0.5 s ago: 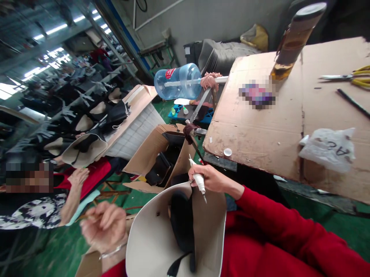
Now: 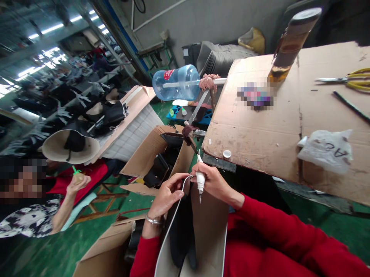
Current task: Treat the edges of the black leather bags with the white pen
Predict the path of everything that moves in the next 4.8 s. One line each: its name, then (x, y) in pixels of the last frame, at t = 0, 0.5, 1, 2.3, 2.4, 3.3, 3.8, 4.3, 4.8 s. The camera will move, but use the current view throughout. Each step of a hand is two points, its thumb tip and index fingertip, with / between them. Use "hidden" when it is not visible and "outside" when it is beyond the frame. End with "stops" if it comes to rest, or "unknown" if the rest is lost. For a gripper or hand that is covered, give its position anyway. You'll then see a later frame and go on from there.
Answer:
white pen: (200, 178) (202, 180) (202, 176) (254, 150) (257, 149) stops
black leather bag with beige lining: (191, 235) (199, 233) (203, 234) (226, 200) (227, 200) (231, 203) (233, 206) (226, 205) (229, 205)
left hand: (184, 191)/(188, 176) (198, 194)/(193, 177) (197, 186)/(197, 181) (226, 165)/(224, 167) (228, 165)/(225, 166) (231, 168)/(230, 168) (231, 172)/(231, 174) (226, 168)/(226, 168) (223, 164)/(222, 163)
right hand: (192, 179)/(194, 178) (192, 183)/(196, 179) (191, 182)/(197, 179) (239, 149)/(239, 153) (241, 148)/(241, 151) (244, 153)/(241, 158) (244, 150)/(244, 160) (240, 149)/(240, 151) (243, 148)/(242, 151)

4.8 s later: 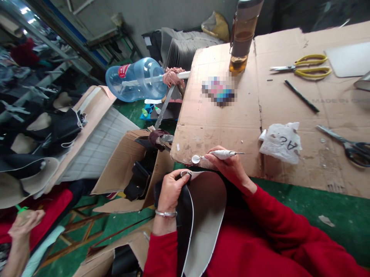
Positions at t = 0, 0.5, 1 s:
right hand: (207, 157)/(209, 158) (208, 164)/(208, 166) (208, 165)/(206, 165)

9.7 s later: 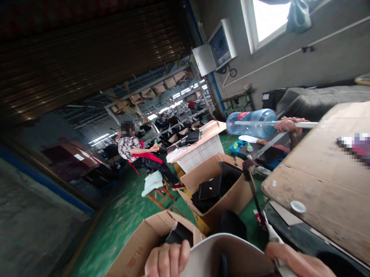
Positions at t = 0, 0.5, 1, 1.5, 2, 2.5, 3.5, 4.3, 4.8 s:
white pen: hidden (287, 250) (285, 237) (288, 243) (284, 241) (300, 235) (351, 216) outside (365, 222)
black leather bag with beige lining: hidden (255, 276) (260, 265) (269, 275) outside outside (308, 267) (317, 276) outside

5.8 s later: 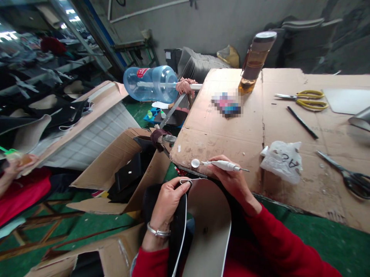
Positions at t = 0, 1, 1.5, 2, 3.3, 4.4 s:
white pen: (225, 165) (228, 168) (224, 165) (230, 165) (247, 173) (168, 247)
black leather bag with beige lining: (203, 228) (210, 231) (211, 234) (214, 239) outside outside
left hand: (192, 183)/(192, 182) (198, 185)/(195, 178) (199, 185)/(195, 180) (202, 188)/(197, 184) outside outside
right hand: (209, 168)/(208, 166) (213, 174)/(214, 176) (211, 172)/(212, 176) (216, 170)/(217, 176) (233, 162)/(234, 155) (158, 266)/(159, 247)

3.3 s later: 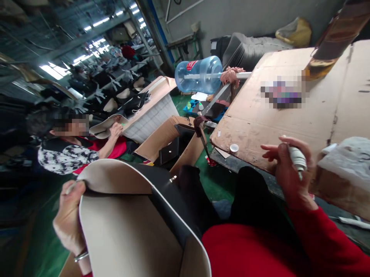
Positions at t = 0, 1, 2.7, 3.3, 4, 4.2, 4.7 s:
white pen: (297, 158) (204, 200) (223, 167) (213, 179) (213, 180) (214, 177) (219, 172)
black leather bag with beige lining: (139, 223) (176, 211) (182, 215) (189, 223) (197, 227) (197, 225) (203, 222)
left hand: (93, 184)/(82, 190) (134, 195)/(129, 197) unknown
right hand: (281, 145)/(282, 139) (196, 209)/(198, 196) (211, 173)/(216, 169) (205, 179)/(207, 179) (203, 180)/(207, 179) (204, 179)/(207, 177) (208, 175)/(211, 173)

